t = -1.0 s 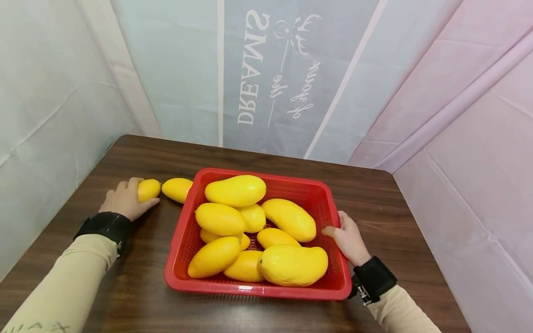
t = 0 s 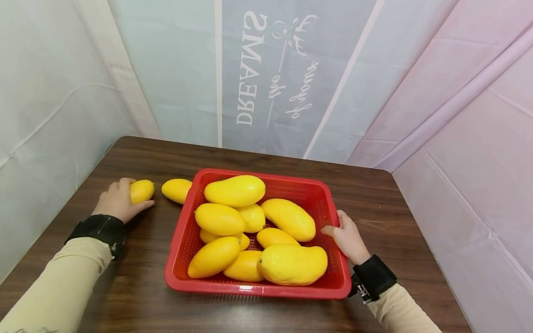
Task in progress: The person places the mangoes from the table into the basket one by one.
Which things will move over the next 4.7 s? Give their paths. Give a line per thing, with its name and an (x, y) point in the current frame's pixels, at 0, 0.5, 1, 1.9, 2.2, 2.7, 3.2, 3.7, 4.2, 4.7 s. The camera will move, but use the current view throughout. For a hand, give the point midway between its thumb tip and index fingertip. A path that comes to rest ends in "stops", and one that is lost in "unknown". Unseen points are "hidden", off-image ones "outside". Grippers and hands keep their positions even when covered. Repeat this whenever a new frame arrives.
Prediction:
small yellow mango: (138, 191) (136, 185) (141, 181) (161, 170) (172, 167) (196, 167) (227, 171) (257, 191) (281, 212) (281, 218)
left hand: (141, 193) (138, 187) (143, 184) (164, 170) (176, 167) (199, 167) (231, 172) (263, 192) (286, 215) (286, 221)

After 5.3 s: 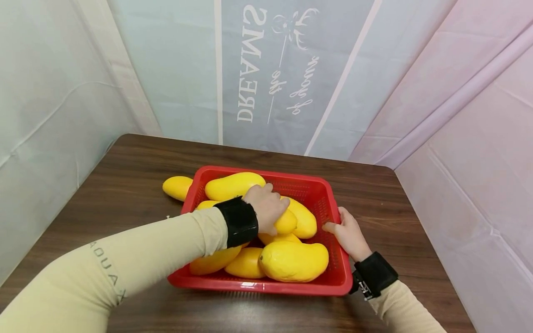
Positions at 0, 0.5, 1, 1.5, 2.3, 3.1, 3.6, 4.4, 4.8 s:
left hand: (283, 221) (283, 221) (284, 223) (280, 218) (255, 200) (200, 166) (181, 171) (186, 185) (193, 188)

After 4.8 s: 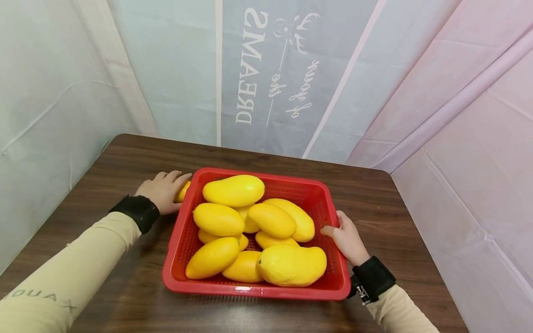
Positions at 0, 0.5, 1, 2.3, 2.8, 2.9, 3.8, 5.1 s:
small yellow mango: (180, 191) (181, 189) (179, 190) (182, 189) (179, 185) (176, 182) (184, 162) (276, 235)
left hand: (191, 190) (193, 194) (192, 192) (192, 191) (182, 186) (179, 183) (186, 159) (278, 236)

